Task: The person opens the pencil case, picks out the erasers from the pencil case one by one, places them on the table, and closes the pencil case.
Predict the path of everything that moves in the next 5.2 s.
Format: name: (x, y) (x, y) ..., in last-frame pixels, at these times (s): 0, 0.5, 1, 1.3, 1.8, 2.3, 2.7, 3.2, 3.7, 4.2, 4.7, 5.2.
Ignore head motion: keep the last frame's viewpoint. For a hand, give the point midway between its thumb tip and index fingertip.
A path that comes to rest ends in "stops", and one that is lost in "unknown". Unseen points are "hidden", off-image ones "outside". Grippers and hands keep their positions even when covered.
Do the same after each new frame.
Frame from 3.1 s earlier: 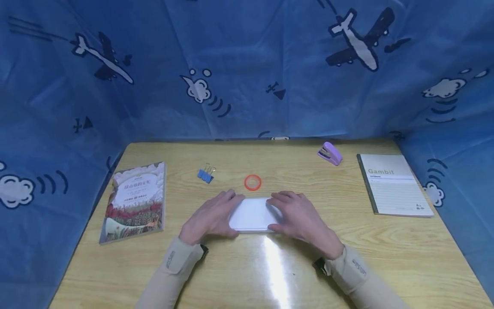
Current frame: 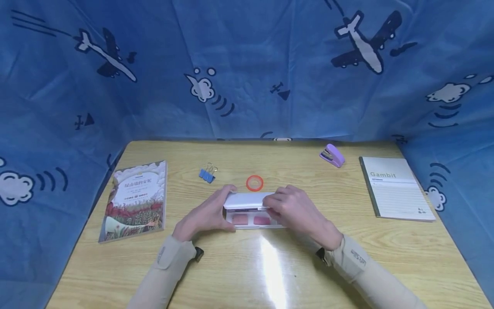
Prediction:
white pencil case: (262, 210) (262, 208) (262, 207) (261, 205) (262, 198) (261, 194) stops
dark pink eraser: hidden (242, 202) (242, 202) (242, 202) (242, 202) (242, 202) (242, 202) (242, 202) (242, 202) (240, 202) (243, 199) (266, 189)
left hand: (237, 207) (236, 203) (235, 201) (233, 197) (230, 195) (235, 199) stops
right hand: (267, 205) (265, 196) (264, 191) (264, 186) (264, 172) (265, 165) (267, 167) (267, 169) (249, 193) (247, 201) (249, 197) (269, 188)

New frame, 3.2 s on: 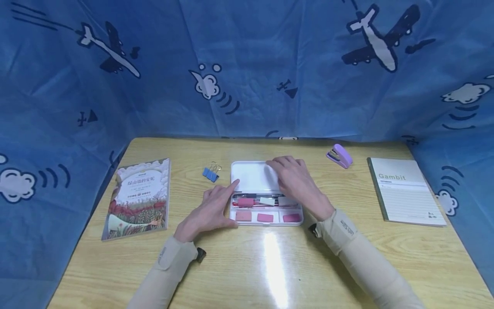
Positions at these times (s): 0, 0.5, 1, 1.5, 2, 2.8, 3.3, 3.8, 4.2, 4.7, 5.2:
dark pink eraser: (245, 202) (245, 202) (244, 202) (247, 199) (271, 189) (327, 189) (328, 195) stops
right hand: (272, 169) (254, 193) (251, 201) (254, 197) (274, 189) (329, 189) (327, 195) (327, 196) (316, 183) (282, 191) (268, 199)

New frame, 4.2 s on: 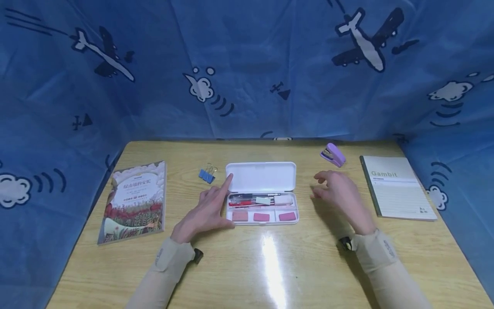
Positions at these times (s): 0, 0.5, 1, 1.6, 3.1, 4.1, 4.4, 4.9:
pale green eraser: (263, 201) (263, 201) (263, 201) (262, 200) (340, 192) (354, 196) stops
right hand: (311, 182) (278, 191) (264, 199) (264, 200) (338, 191) (352, 194) (351, 194) (323, 186)

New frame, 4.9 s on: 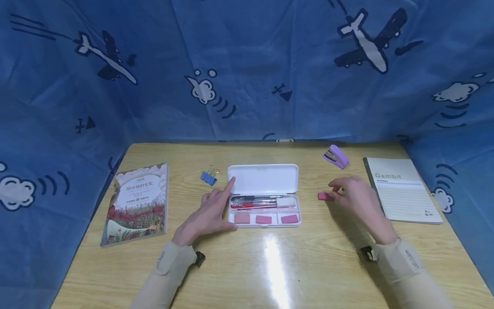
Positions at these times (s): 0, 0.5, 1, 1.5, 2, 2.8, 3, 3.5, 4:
white eraser: (286, 202) (286, 202) (286, 202) (284, 201) (291, 197) (327, 208) (329, 212) stops
right hand: (326, 188) (295, 195) (286, 200) (284, 200) (293, 197) (328, 207) (330, 210) stops

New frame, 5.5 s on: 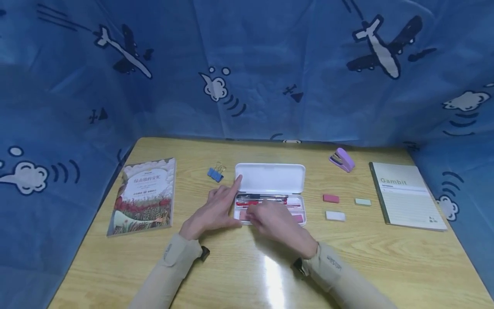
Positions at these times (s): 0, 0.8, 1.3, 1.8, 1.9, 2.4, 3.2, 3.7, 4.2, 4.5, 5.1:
salmon pink eraser: (245, 215) (245, 216) (246, 213) (266, 208) (279, 207) (336, 210) (365, 219) stops
right hand: (250, 217) (249, 217) (246, 212) (266, 206) (279, 203) (335, 204) (363, 215) (357, 215) (353, 205) (328, 201) (282, 207)

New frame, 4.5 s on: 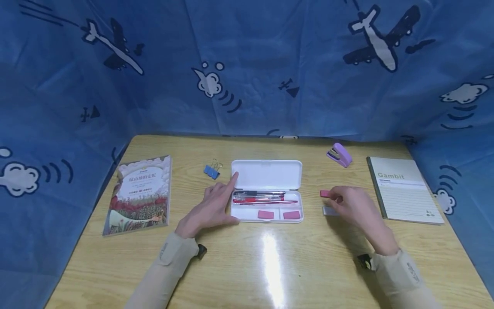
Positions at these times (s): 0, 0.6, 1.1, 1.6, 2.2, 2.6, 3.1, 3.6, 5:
bright pink eraser: (266, 215) (266, 215) (266, 215) (264, 216) (277, 212) (308, 215) (336, 228) (335, 230) hidden
right hand: (325, 196) (279, 204) (268, 214) (267, 214) (279, 208) (310, 211) (335, 225) (333, 226) (306, 210)

